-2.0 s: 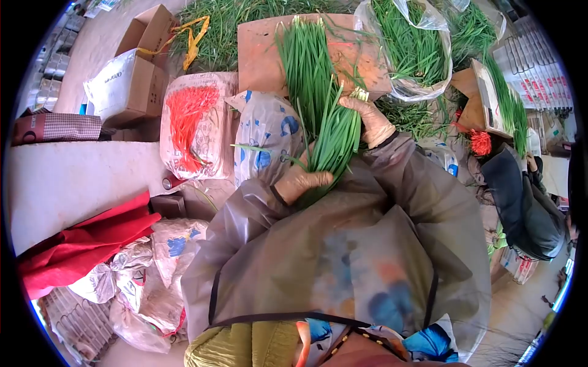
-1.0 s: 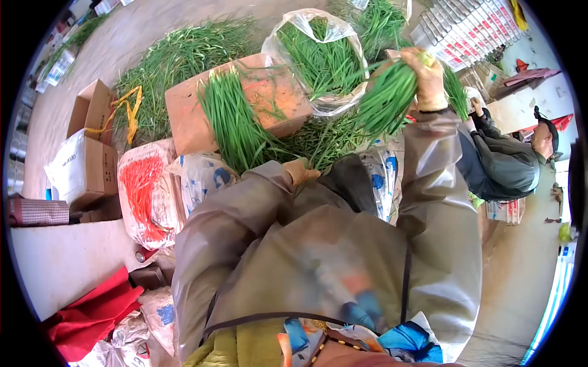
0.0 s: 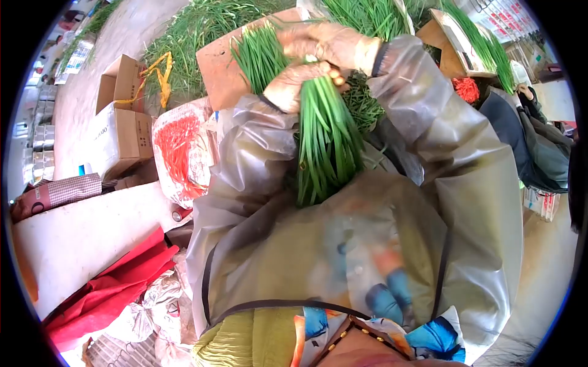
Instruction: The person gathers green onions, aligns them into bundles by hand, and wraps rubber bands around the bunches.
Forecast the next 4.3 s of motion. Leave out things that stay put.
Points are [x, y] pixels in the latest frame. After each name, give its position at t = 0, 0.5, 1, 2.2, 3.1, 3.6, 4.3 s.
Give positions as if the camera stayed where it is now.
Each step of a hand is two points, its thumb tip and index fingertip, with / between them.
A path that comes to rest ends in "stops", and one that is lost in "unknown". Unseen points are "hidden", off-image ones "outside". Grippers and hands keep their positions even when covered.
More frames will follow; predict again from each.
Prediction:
bunch of green onions: [326, 128] [256, 66] [269, 82] [246, 95] [266, 58] hidden hidden
stack of aligned green onions: [260, 58] [260, 58] [260, 58] [260, 58] [251, 64] [260, 46] [272, 66]
left hand: [314, 58]/[330, 60] [169, 72]/[176, 64] [207, 66]/[213, 61] [142, 115]/[147, 106] [231, 42]/[238, 43] [258, 38]/[238, 40] [266, 51]/[239, 48]
right hand: [293, 49]/[284, 42] [318, 96]/[314, 87] [297, 77]/[298, 67] [348, 138]/[333, 121] [261, 55]/[267, 44] [262, 53]/[271, 43] [364, 106]/[363, 105]

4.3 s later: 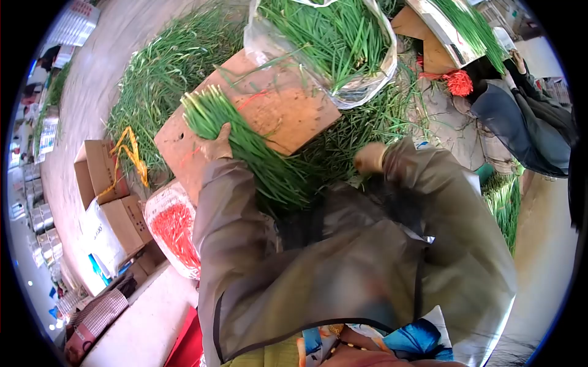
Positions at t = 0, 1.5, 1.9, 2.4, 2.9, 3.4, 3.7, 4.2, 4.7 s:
stack of aligned green onions: [241, 142] [239, 142] [241, 143] [242, 146] [226, 167] stops
bunch of green onions: hidden [360, 29] [363, 10] [397, 13] [310, 114] [351, 194] [345, 137] [318, 97] [292, 128]
left hand: [227, 125]/[196, 128] [230, 128]/[202, 126] [230, 128]/[200, 126] [226, 128]/[192, 127] [397, 216]/[438, 125] [360, 209]/[367, 189] [324, 109]/[340, 101] [285, 105]/[316, 77] [331, 172]/[337, 153]
right hand: [357, 163]/[356, 159] [361, 55]/[379, 49] [383, 30]/[391, 25] [408, 44]/[407, 49] [419, 181]/[409, 172] [413, 159]/[413, 115] [362, 171]/[368, 126] [330, 101]/[328, 82] [375, 165]/[360, 145]

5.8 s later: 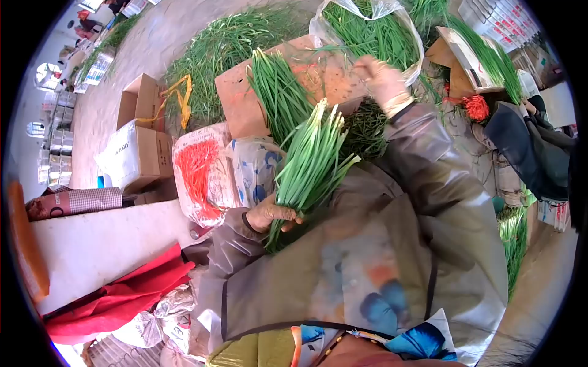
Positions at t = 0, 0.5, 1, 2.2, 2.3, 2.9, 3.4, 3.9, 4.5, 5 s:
bunch of green onions: [310, 170] [314, 157] [298, 152] [281, 156] [285, 155] [295, 157] [285, 157] [290, 159] [283, 161] [307, 157]
left hand: [295, 215]/[304, 204] [292, 199]/[284, 157] [270, 186]/[265, 155] [272, 198]/[300, 192] [275, 198]/[307, 189] [285, 197]/[313, 181] [277, 197]/[306, 177] [281, 200]/[309, 179] [273, 202]/[306, 184] [312, 202]/[313, 180]
right hand: [359, 75]/[358, 68] [339, 115]/[332, 113] [346, 124]/[342, 104] [347, 100]/[342, 96] [332, 95]/[331, 88] [343, 106]/[347, 100] [373, 115]/[369, 114] [333, 110]/[323, 118] [415, 67]/[418, 64] [316, 109]/[300, 103]

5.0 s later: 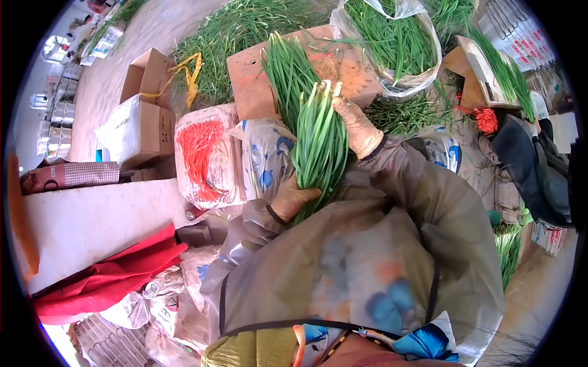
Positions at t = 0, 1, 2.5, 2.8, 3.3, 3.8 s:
bunch of green onions: [321, 147] [335, 151] [410, 140] [411, 137] [425, 114] [462, 43]
left hand: [320, 193]/[322, 171] [318, 122]/[320, 114] [391, 116]/[395, 110] [395, 114]/[404, 114] [382, 136]/[381, 130] [347, 180]/[357, 171]
right hand: [338, 99]/[319, 91] [343, 109]/[340, 99] [398, 99]/[397, 92] [401, 95]/[401, 84] [456, 55]/[455, 50] outside

